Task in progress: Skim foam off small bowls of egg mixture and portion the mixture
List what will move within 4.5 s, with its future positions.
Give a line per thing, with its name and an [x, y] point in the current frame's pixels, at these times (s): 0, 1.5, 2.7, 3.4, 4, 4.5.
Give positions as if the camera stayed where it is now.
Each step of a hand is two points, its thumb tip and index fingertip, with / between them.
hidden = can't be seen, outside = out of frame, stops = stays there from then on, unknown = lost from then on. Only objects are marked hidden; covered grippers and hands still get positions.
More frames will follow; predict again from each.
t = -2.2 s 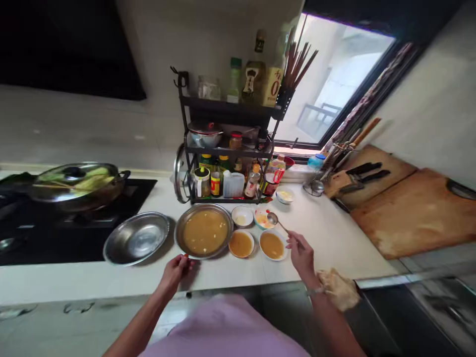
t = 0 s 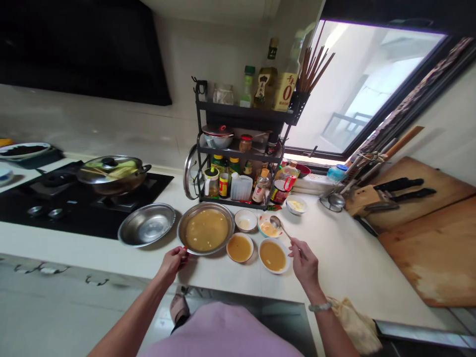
metal ladle with dark handle: [286, 233] [259, 227] [229, 226] [244, 230] [289, 235] [238, 230]
right hand: [294, 245]/[290, 240] [275, 227]/[273, 227] [236, 231]/[232, 228] [259, 229]/[257, 230] [298, 241]/[296, 237] [248, 237]/[243, 233]

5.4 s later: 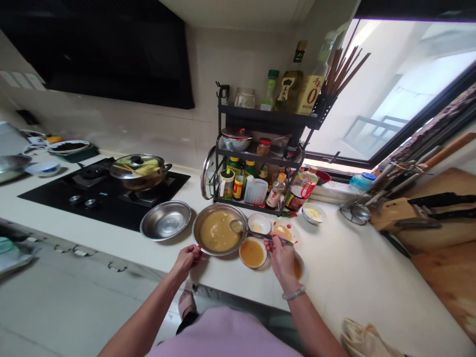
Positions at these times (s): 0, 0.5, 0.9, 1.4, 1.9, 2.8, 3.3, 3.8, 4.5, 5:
metal ladle with dark handle: [257, 234] [305, 242] [285, 235] [245, 234] [263, 237] [303, 243] [240, 233] [263, 236] [296, 240] [304, 241]
right hand: [273, 233]/[270, 234] [321, 246]/[319, 246] [295, 251]/[290, 244] [253, 233]/[249, 232] unknown

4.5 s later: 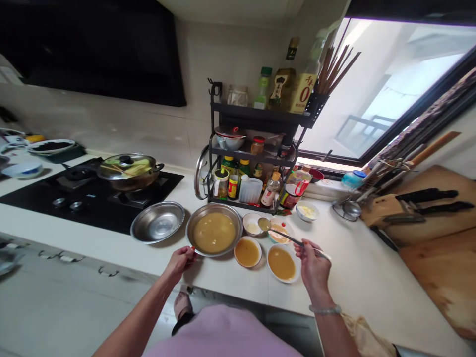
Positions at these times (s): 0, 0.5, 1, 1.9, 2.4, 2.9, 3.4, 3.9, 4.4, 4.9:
metal ladle with dark handle: [290, 238] [298, 239] [237, 234] [245, 238] [291, 243] [297, 244] [228, 236] [236, 241] [249, 239] [292, 240]
right hand: [303, 240]/[303, 240] [307, 255]/[303, 248] [248, 241]/[242, 236] [259, 237]/[257, 237] [308, 247]/[307, 247] [305, 260]/[301, 252] [236, 246]/[232, 242] [247, 244]/[248, 244] [265, 245]/[266, 244] [302, 246]/[303, 244]

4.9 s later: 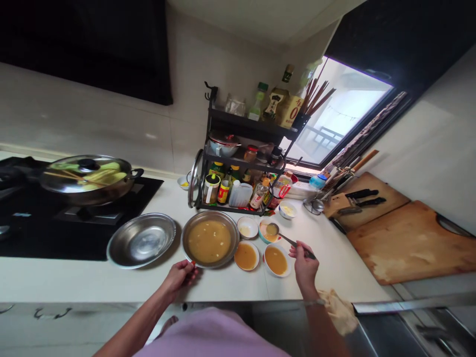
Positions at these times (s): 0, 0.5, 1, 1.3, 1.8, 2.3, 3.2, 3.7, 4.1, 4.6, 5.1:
metal ladle with dark handle: [289, 240] [243, 242] [232, 244] [240, 245] [277, 238] [281, 236] [234, 244] [265, 241] [290, 241] [257, 239] [231, 247]
right hand: [298, 244]/[297, 242] [254, 252]/[249, 245] [245, 245]/[243, 244] [253, 245]/[252, 245] [291, 241]/[290, 241] [285, 251]/[283, 244] [248, 244]/[246, 245] [279, 244]/[278, 244] [298, 243]/[297, 242] [266, 251]/[262, 244] [243, 249]/[241, 247]

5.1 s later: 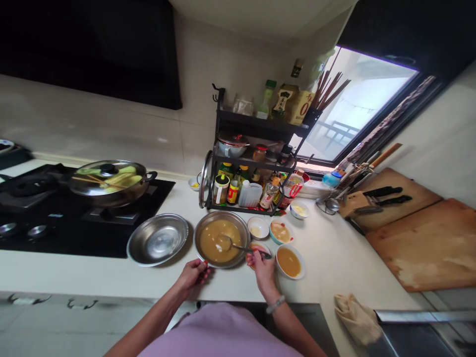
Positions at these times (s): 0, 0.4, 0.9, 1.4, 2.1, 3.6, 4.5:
metal ladle with dark handle: [242, 248] [253, 246] [279, 237] [278, 234] [248, 245] [258, 238] [254, 244]
right hand: [255, 249]/[252, 248] [266, 247]/[265, 247] [293, 239]/[291, 240] [283, 247]/[281, 240] [261, 247]/[258, 246] [267, 253]/[263, 246] [266, 246]/[265, 246]

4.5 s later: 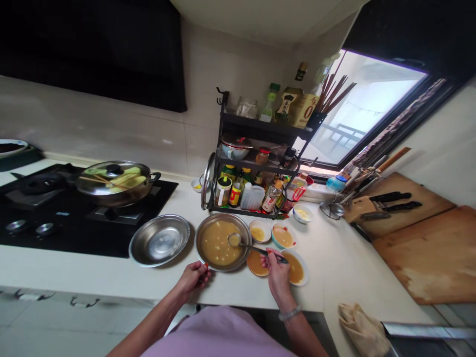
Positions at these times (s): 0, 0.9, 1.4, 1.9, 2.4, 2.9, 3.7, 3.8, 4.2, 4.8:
metal ladle with dark handle: [256, 248] [282, 243] [268, 242] [253, 246] [257, 247] [279, 241] [253, 245] [250, 245] [254, 245] [274, 242]
right hand: [268, 251]/[267, 250] [291, 245]/[290, 245] [278, 250]/[276, 245] [260, 253]/[257, 249] [269, 250]/[268, 249] [294, 244]/[293, 245] [262, 255]/[256, 249] [257, 254]/[253, 249] [266, 248]/[264, 247] [288, 246]/[287, 245]

